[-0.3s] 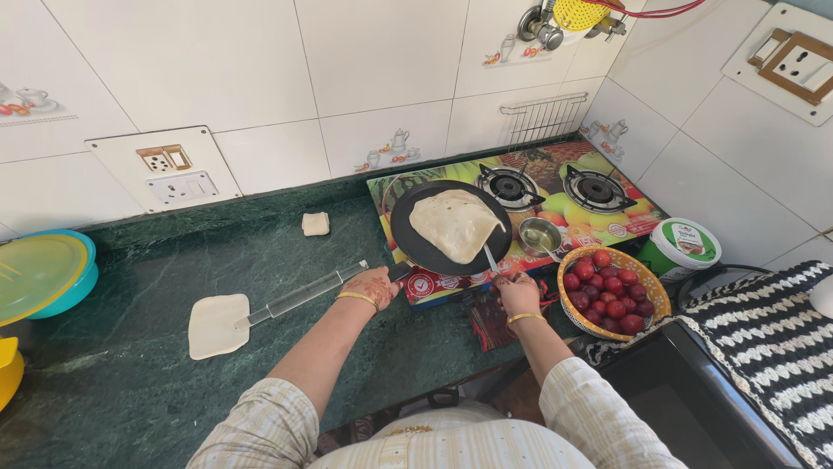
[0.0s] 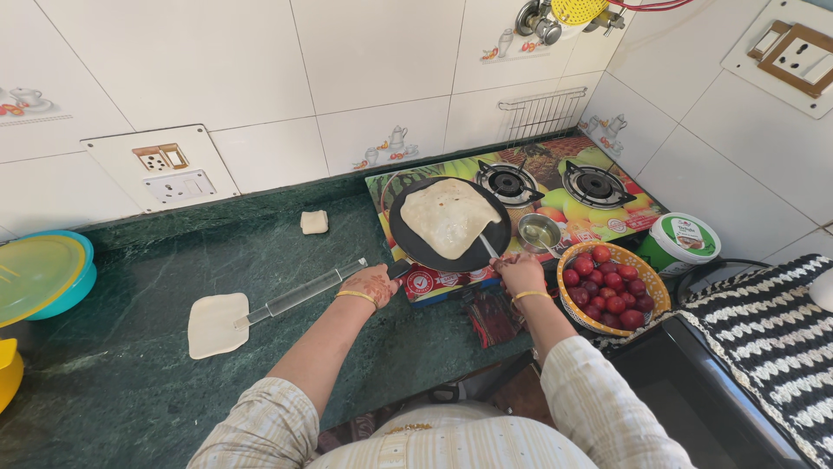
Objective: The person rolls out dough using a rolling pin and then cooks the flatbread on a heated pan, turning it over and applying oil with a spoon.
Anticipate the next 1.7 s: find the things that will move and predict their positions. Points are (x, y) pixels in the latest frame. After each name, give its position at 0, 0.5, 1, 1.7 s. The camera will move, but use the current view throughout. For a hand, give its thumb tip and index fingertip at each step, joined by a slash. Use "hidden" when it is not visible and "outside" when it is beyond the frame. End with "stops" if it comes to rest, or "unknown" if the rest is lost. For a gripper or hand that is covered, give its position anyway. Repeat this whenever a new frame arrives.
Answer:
partly cooked flatbread: (449, 216) (441, 210) (498, 166) (444, 219)
metal spatula: (488, 246) (481, 236) (524, 213) (500, 247)
right hand: (492, 263)/(505, 273) (489, 248)/(490, 254) (528, 232)/(541, 232) (511, 271)/(517, 271)

